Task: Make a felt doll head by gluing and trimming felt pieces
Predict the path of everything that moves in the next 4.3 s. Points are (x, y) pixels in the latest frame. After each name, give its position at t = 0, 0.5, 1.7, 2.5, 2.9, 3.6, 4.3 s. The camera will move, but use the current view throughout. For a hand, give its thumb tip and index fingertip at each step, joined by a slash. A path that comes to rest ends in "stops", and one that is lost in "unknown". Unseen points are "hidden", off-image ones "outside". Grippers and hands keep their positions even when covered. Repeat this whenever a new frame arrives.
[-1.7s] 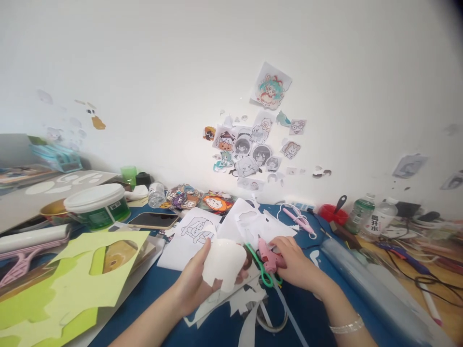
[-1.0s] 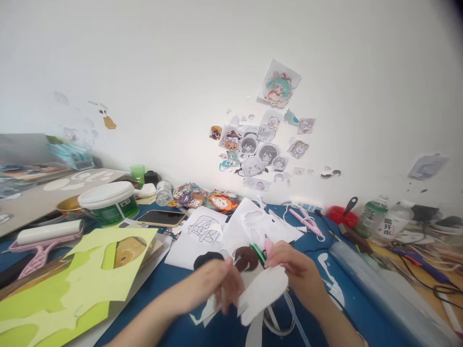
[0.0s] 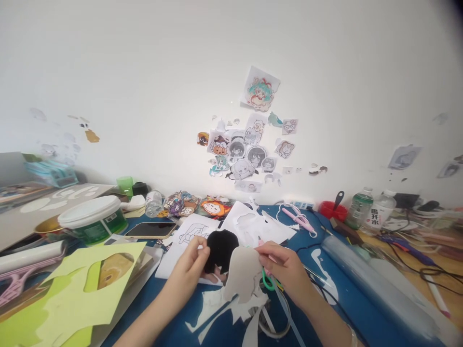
white felt face piece: (243, 273) (243, 272) (246, 276) (247, 279) (249, 282) (254, 277) (249, 286)
black felt piece: (221, 251) (227, 261) hidden hidden hidden hidden hidden
left hand: (212, 245)/(207, 253) (230, 261)/(229, 269) (234, 263)/(241, 258) (231, 262)/(243, 249) (233, 265)/(245, 253) (252, 282)/(259, 300) (247, 285)/(247, 311)
right hand: (258, 256)/(250, 252) (260, 254)/(250, 251) (261, 251)/(254, 251) (258, 256)/(253, 253) (258, 257)/(252, 254) (262, 252)/(253, 249) (252, 269)/(246, 269)

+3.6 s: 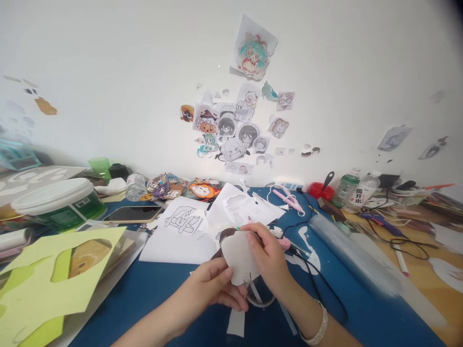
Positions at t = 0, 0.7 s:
white felt face piece: (241, 257) (236, 266)
left hand: (238, 263)/(246, 278) (233, 266)/(233, 289)
right hand: (251, 233)/(241, 231) (239, 250)/(233, 250)

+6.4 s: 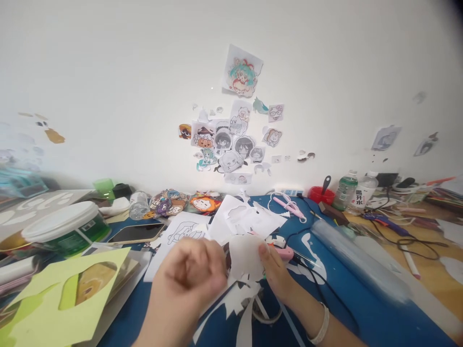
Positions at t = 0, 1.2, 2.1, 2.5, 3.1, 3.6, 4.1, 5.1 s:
white felt face piece: (245, 258) (236, 274) (209, 240) (213, 242) (212, 244) (212, 245) (219, 252) (217, 271)
brown felt strip: hidden hidden (222, 272) (222, 272) (227, 282) (230, 285) (240, 274) (235, 275)
left hand: (215, 266)/(202, 265) (238, 264)/(239, 280) (219, 245)/(213, 261) (215, 242)/(205, 263) (211, 235)/(206, 257) (211, 233)/(208, 254) (218, 239)/(218, 256) (225, 262)/(226, 270)
right hand: (260, 242)/(252, 257) (242, 258)/(240, 266) (241, 270)/(226, 263) (234, 271)/(222, 267) (233, 298)/(226, 279) (237, 275)/(234, 283) (246, 263)/(230, 258) (243, 272)/(231, 275)

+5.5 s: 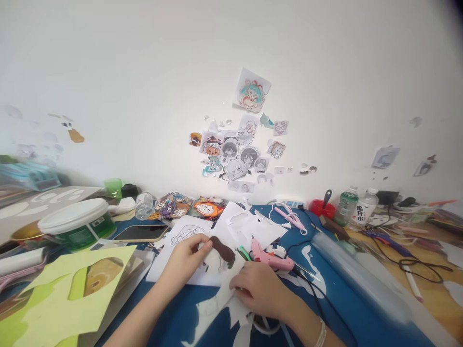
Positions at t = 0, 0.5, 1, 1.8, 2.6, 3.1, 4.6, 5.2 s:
white felt face piece: (219, 267) (219, 267) (243, 274) (249, 286) (251, 288) (252, 291) (249, 272) (253, 268)
brown felt strip: (223, 251) (232, 256) (236, 271) (246, 287) (240, 281) (240, 285) (242, 257) (245, 253)
left hand: (213, 242)/(211, 252) (223, 246)/(220, 257) (239, 260)/(243, 256) (242, 264)/(245, 272) (242, 260)/(249, 267) (246, 267)/(253, 269) (236, 269)/(241, 256) (238, 267)/(239, 255)
right hand: (238, 287)/(233, 292) (249, 260)/(242, 264) (249, 258)/(248, 261) (251, 264)/(252, 269) (246, 258)/(246, 264) (245, 263)/(244, 264) (253, 251)/(249, 246) (258, 245)/(254, 242)

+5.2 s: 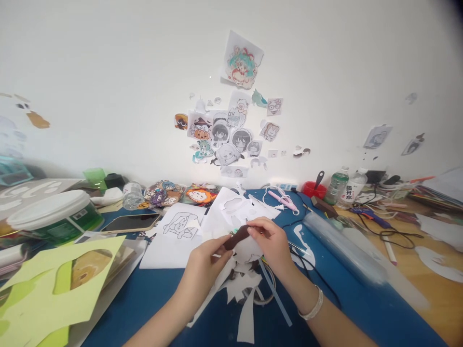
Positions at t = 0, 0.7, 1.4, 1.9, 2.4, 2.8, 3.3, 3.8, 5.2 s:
white felt face piece: (246, 251) (230, 263) stops
brown felt strip: (237, 237) (226, 247) (211, 231) (212, 231) (217, 237) (220, 239) (217, 235) (213, 231) (215, 235)
pink hot glue gun: (275, 242) (275, 242) (254, 238) (263, 213) (259, 231) (261, 231) (259, 234) stops
left hand: (231, 251)/(232, 239) (226, 253)/(228, 250) (213, 225)/(219, 225) (213, 226)/(218, 224) (218, 231)/(227, 234) (219, 233)/(230, 234) (216, 229)/(226, 230) (211, 226)/(221, 222) (213, 230)/(223, 227)
right hand: (250, 228)/(246, 226) (239, 242)/(230, 238) (265, 244)/(258, 238) (260, 221)/(257, 218) (254, 230)/(252, 241) (255, 230)/(259, 242) (251, 234)/(256, 243) stops

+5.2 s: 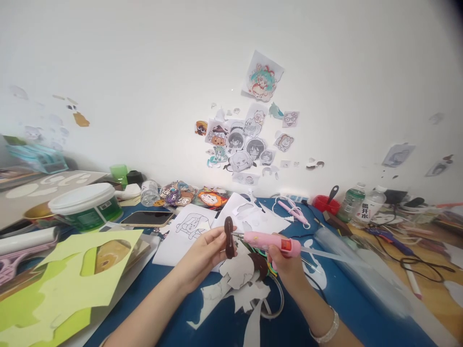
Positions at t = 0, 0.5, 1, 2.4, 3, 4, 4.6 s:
brown felt strip: (229, 237) (229, 237) (222, 231) (230, 243) (232, 252) (242, 243) (250, 239)
pink hot glue gun: (274, 244) (270, 248) (273, 250) (279, 241) (277, 231) (292, 244) (292, 244)
left hand: (228, 232)/(237, 231) (229, 232)/(237, 231) (223, 226)/(229, 223) (231, 236)/(240, 241) (232, 245)/(241, 252) (236, 252)/(242, 240) (232, 262)/(230, 249)
right hand: (265, 243)/(266, 250) (261, 248)/(271, 256) (264, 251)/(265, 259) (270, 240)/(272, 251) (272, 231)/(281, 240) (257, 241)/(256, 242) (265, 234)/(263, 239)

